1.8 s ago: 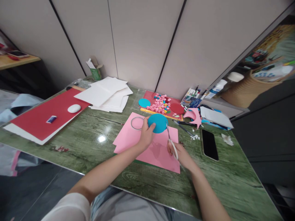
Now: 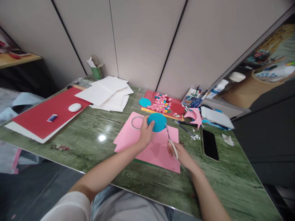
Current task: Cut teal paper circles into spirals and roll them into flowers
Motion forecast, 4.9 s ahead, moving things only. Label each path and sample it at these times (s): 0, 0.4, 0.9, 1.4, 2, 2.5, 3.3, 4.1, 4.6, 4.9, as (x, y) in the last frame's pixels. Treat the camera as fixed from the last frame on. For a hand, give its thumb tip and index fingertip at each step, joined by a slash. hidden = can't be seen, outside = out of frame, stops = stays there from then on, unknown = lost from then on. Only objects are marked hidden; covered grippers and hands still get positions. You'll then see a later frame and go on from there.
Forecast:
left hand: (153, 121)/(153, 118) (156, 123)/(155, 120) (155, 122)/(154, 118) (156, 121)/(154, 118) (159, 124)/(156, 118) (159, 123)/(157, 118) (160, 124)/(159, 119) stops
right hand: (168, 144)/(170, 154) (169, 143)/(171, 153) (169, 143)/(172, 153) (169, 143)/(171, 153) (170, 142)/(171, 152) (170, 142)/(173, 152) (171, 143)/(174, 152) (173, 143)/(176, 153) stops

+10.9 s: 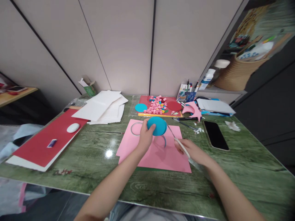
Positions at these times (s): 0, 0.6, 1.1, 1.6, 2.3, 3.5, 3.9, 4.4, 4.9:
teal paper circle: (157, 126) (157, 127) (157, 126) (156, 125) (155, 124) (157, 124) (155, 121) stops
white-handled scissors: (176, 139) (176, 139) (176, 139) (176, 139) (185, 128) (190, 127) (181, 134) (170, 142) (170, 141)
right hand: (174, 143)/(180, 152) (174, 143)/(180, 152) (174, 143)/(180, 152) (174, 143)/(181, 152) (185, 131)/(184, 141) (192, 127)/(182, 132) (170, 144)/(168, 138) (169, 145)/(166, 149) (170, 144)/(165, 149)

